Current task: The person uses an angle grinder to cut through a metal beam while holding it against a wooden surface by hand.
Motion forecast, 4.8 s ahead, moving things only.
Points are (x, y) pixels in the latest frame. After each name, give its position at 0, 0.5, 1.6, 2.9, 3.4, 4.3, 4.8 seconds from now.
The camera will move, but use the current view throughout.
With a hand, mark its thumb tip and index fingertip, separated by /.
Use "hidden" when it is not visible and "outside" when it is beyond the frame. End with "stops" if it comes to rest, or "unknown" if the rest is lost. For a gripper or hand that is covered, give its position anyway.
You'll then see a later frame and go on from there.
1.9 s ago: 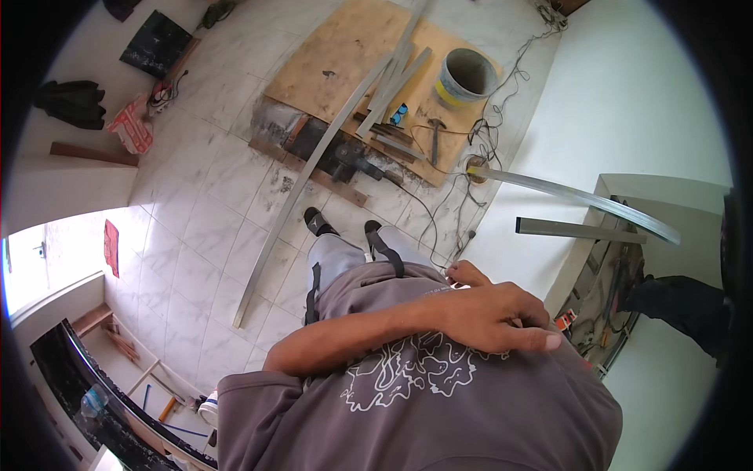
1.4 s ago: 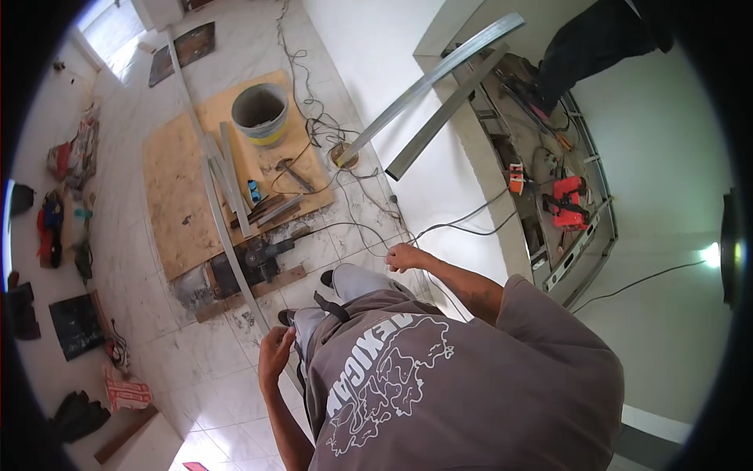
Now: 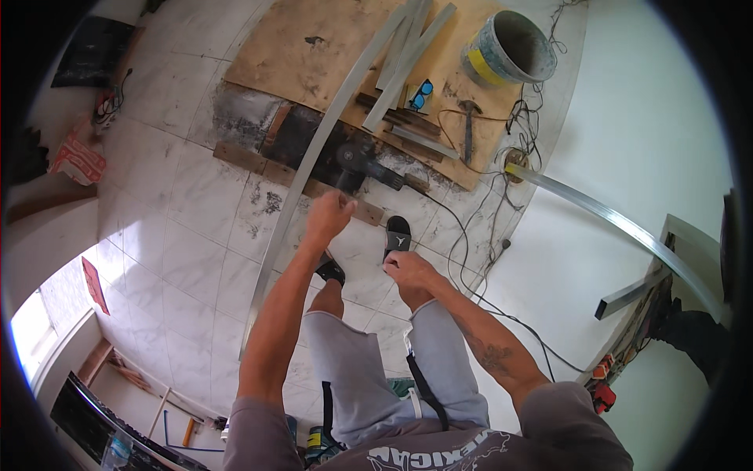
short silver metal beam: (408, 65) (406, 66) (339, 93) (334, 91) (339, 90) (323, 110) (330, 101)
left hand: (355, 200)/(343, 204) (385, 120)/(374, 107) (305, 158)/(295, 147) (310, 154)/(298, 144) (313, 150)/(300, 138) (314, 148)/(302, 137) (318, 146)/(308, 135)
right hand: (387, 263)/(390, 263) (388, 133)/(391, 136) (341, 77)/(341, 77) (339, 86)/(340, 86) (336, 96)/(336, 94) (330, 97)/(331, 95) (334, 91)/(341, 86)

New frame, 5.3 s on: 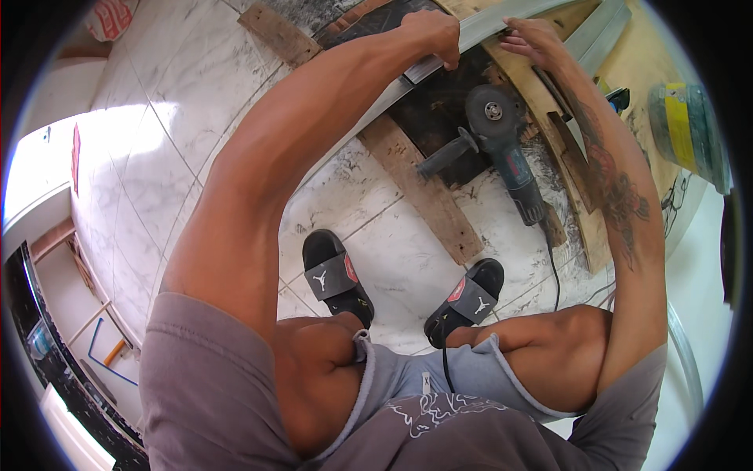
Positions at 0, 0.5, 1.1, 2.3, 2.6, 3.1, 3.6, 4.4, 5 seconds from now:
long silver metal beam: (384, 102) (384, 102) (384, 102) (384, 102) (384, 102) (384, 102) (384, 102) (393, 77) (389, 84)
short silver metal beam: (492, 19) (491, 24) (495, 13) (538, 17) (533, 16) (555, 28) (602, 55) (594, 48) (607, 56)
left hand: (449, 64)/(444, 41) (444, 67)/(434, 45) (411, 75)/(397, 52) (422, 70)/(405, 48) (432, 68)/(410, 39) (493, 28)/(451, 17) (330, 143)/(307, 113) (305, 179)/(297, 144) (305, 181)/(297, 149)
right hand: (502, 14)/(509, 20) (499, 17)/(505, 23) (454, 24)/(456, 29) (471, 17)/(476, 29) (474, 5)/(471, 22) (529, 1)/(529, 17) (583, 30)/(592, 52) (578, 38)/(598, 49) (592, 48)/(602, 59)

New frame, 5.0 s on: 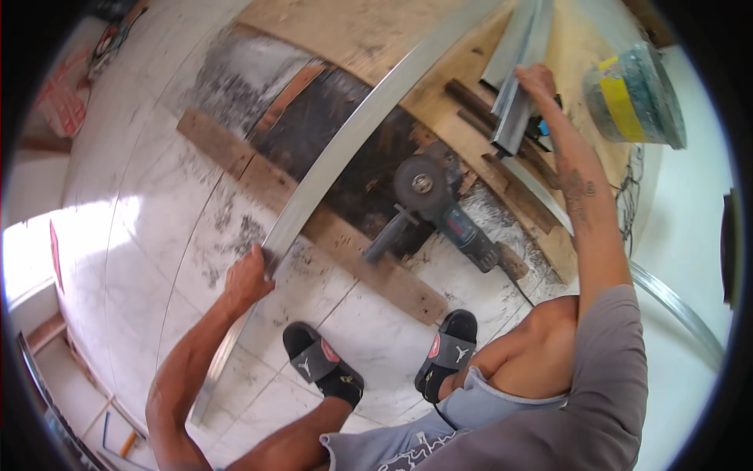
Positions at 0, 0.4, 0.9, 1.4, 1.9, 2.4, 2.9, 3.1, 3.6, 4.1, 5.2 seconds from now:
long silver metal beam: (320, 179) (308, 184) (315, 175) (302, 177) (299, 186) (328, 159) stops
short silver metal beam: (527, 68) (516, 79) (527, 126) stops
dark angle grinder: (445, 212) (445, 212) (448, 210) (440, 201) (415, 199) (341, 183) (328, 194) (317, 190) (307, 189) stops
left hand: (270, 281)/(256, 253) (264, 266)/(253, 238) (271, 254)/(257, 222) (268, 255)/(247, 227) (288, 256)/(263, 221) (307, 179)/(282, 144) (299, 198)/(276, 176) (294, 198)/(290, 194) (328, 179)/(322, 180) (333, 179)/(323, 179) (334, 180)/(325, 180)
right hand: (512, 63)/(525, 70) (512, 56)/(523, 46) (462, 245)/(476, 202) (444, 228)/(466, 204) (429, 234)/(438, 204) (357, 220)/(362, 212) (354, 242)/(367, 204) (339, 239)/(351, 205) (332, 246)/(346, 208) (331, 241)/(353, 208) (334, 241)/(355, 209)

